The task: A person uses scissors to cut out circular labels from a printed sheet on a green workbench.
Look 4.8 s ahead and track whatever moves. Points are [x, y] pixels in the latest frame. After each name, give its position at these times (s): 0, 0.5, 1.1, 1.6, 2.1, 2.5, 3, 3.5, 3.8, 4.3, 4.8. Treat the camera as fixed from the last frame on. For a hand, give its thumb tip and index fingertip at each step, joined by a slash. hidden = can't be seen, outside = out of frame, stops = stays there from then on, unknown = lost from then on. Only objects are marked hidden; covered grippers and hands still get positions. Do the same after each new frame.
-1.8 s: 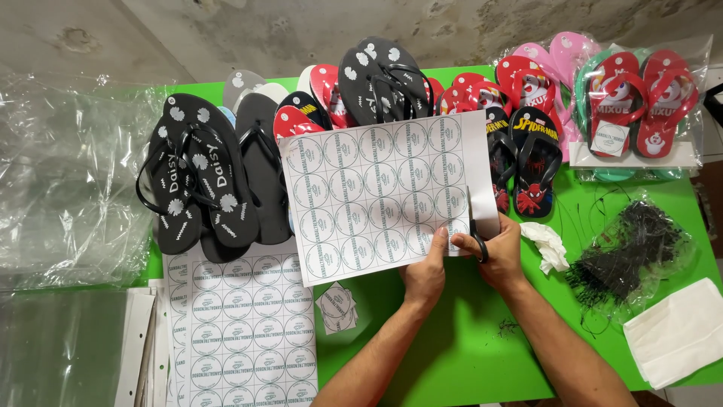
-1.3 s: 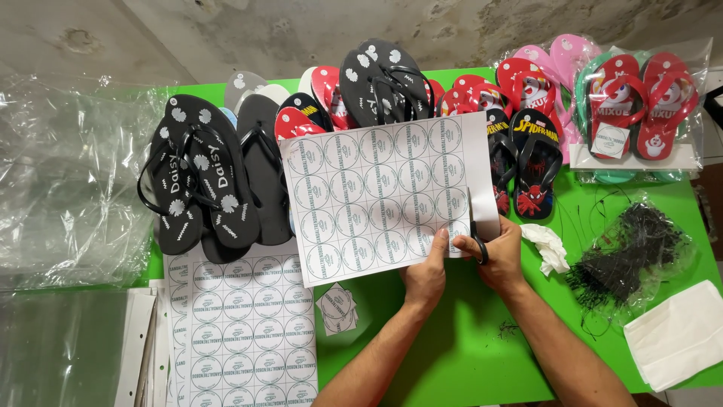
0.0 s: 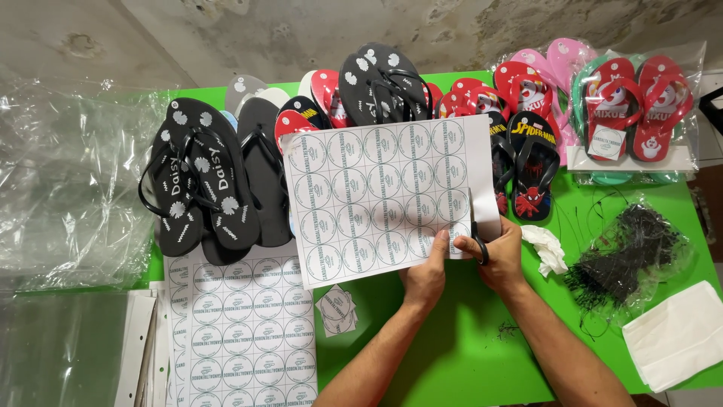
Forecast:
left hand: [450, 236]/[439, 226] [448, 234]/[439, 227] [450, 232]/[441, 226] [453, 236]/[445, 228] [454, 237]/[448, 232] [452, 233]/[449, 229] [451, 233]/[449, 229] [451, 236]/[450, 230] [451, 239]/[452, 233] [453, 236]/[447, 221] [454, 239]/[450, 226]

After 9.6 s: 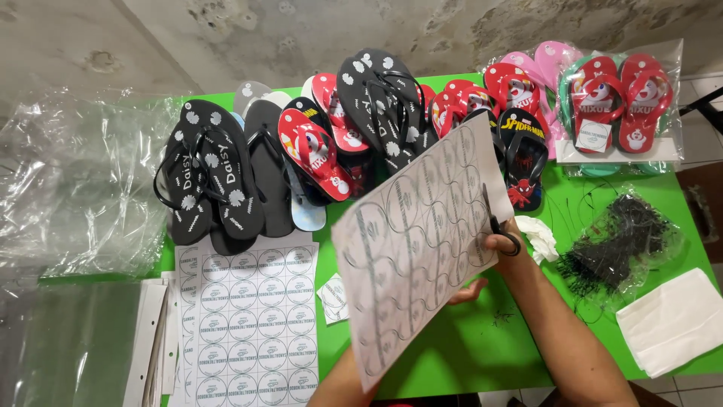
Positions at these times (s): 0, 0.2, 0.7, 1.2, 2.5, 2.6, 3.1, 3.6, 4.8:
printed sheet of circular labels: [420, 240] [410, 274] [413, 257] [402, 265] [398, 304] stops
black-handled scissors: [495, 224] [497, 227] [490, 222] [461, 218] [460, 260] stops
left hand: [465, 283]/[486, 284] [463, 268]/[487, 270] [399, 204]/[436, 206] [392, 222]/[394, 213] [394, 251]/[398, 248] [396, 250]/[399, 248] [395, 249]/[398, 250] [397, 249]/[401, 250] [392, 245]/[396, 246]
right hand: [453, 246]/[457, 206] [459, 254]/[453, 213] [486, 255]/[480, 231] [449, 251]/[448, 227] [447, 294]/[442, 262] [447, 294]/[446, 263] [446, 291]/[456, 264] [444, 290]/[456, 265] [443, 285]/[452, 263]

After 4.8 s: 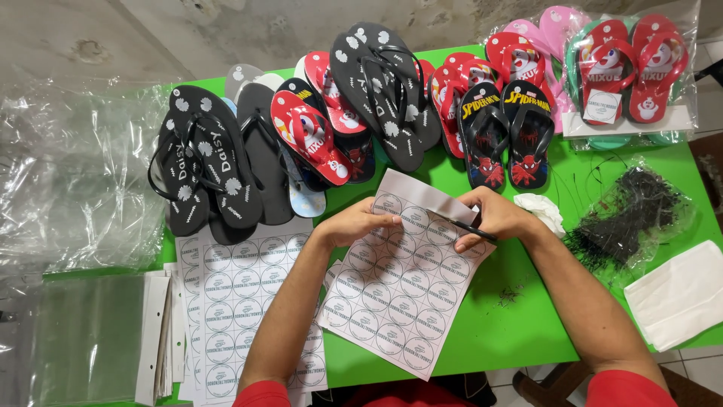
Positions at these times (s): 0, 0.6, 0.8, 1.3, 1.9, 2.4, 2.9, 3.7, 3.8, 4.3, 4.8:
right hand: [450, 255]/[459, 233] [452, 254]/[461, 233] [452, 253]/[463, 234] [451, 255]/[458, 234] [454, 254]/[466, 234] [453, 251]/[467, 234] [451, 250]/[464, 234] [450, 251]/[464, 234] [449, 252]/[462, 234] [451, 256]/[439, 215] [452, 257]/[438, 217]

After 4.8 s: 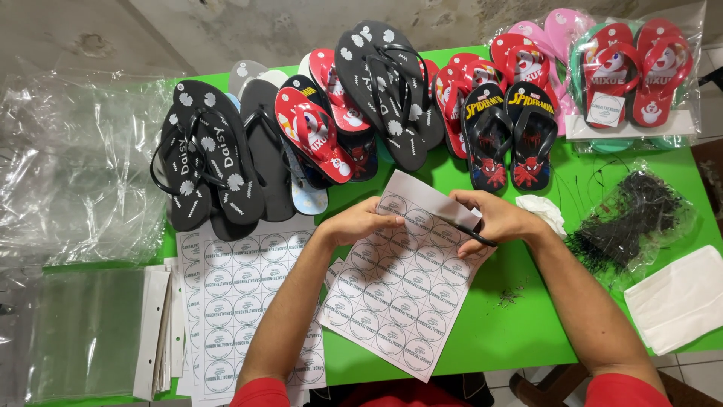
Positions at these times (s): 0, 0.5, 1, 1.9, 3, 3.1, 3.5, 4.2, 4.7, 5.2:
printed sheet of circular labels: [407, 275] [407, 275] [405, 275] [397, 270] [386, 254] [385, 254] [381, 259] [377, 245] [397, 257] [408, 270]
left hand: [409, 221]/[413, 220] [405, 221]/[409, 218] [408, 230]/[415, 214] [406, 219]/[411, 201] [471, 269]/[473, 267] [472, 268]/[473, 264] [468, 269]/[475, 262] [463, 274]/[475, 264] [403, 201]/[394, 158] [418, 214]/[416, 199]
right hand: [454, 257]/[440, 217] [459, 259]/[443, 214] [455, 254]/[449, 203] [447, 249]/[450, 214] [451, 240]/[451, 208] [452, 241]/[452, 209] [445, 246]/[450, 213] [457, 240]/[453, 213] [465, 248]/[464, 206] [477, 247]/[467, 203]

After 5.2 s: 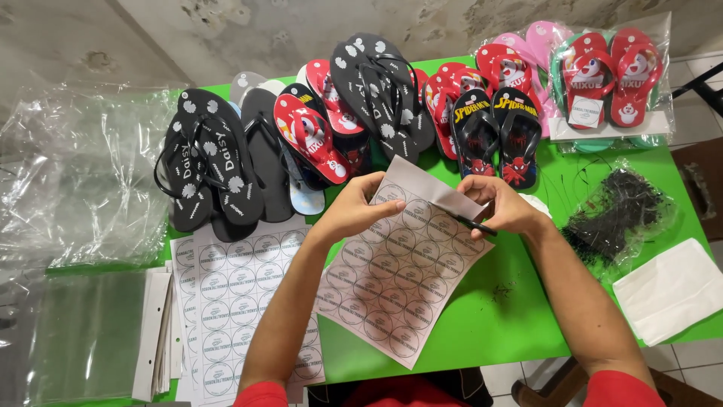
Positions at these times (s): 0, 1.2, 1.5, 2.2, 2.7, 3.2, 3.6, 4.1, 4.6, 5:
printed sheet of circular labels: [401, 262] [394, 262] [394, 263] [386, 264] [382, 267] [378, 269] [386, 272] [394, 274] stops
black-handled scissors: [467, 222] [446, 218] [442, 222] [441, 227] [440, 228] [439, 230] [445, 229] [449, 229] stops
left hand: [408, 206]/[406, 193] [379, 206]/[386, 194] [379, 206]/[385, 194] [377, 208]/[384, 197] [373, 211]/[381, 199] [376, 213]/[386, 200] [378, 219]/[387, 206] [387, 226]/[389, 215] [399, 222]/[393, 213] [399, 223]/[391, 214]
right hand: [466, 241]/[456, 200] [446, 234]/[460, 199] [442, 238]/[438, 204] [441, 247]/[435, 220] [442, 249]/[436, 221] [438, 248]/[439, 226] [447, 247]/[441, 227] [453, 249]/[438, 221] stops

